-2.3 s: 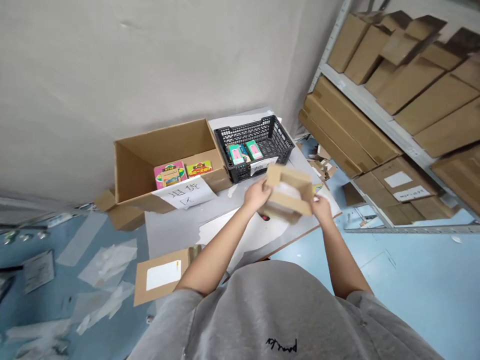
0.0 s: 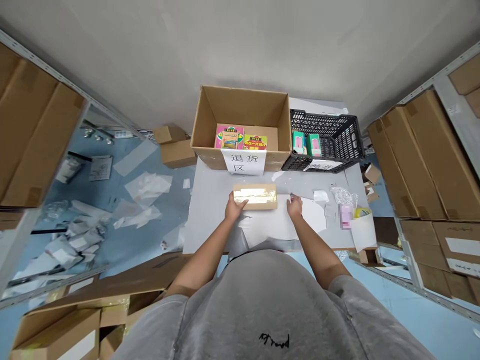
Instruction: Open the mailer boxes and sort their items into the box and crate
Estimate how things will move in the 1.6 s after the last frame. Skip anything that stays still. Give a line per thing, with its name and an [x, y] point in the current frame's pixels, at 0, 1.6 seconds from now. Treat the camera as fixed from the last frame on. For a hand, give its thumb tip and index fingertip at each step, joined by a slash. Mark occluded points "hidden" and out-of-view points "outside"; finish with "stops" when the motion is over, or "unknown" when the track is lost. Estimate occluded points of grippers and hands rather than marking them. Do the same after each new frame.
red and black utility knife: [293, 203] [251, 196]
right hand: [288, 199]/[290, 195] [247, 196]/[244, 192]

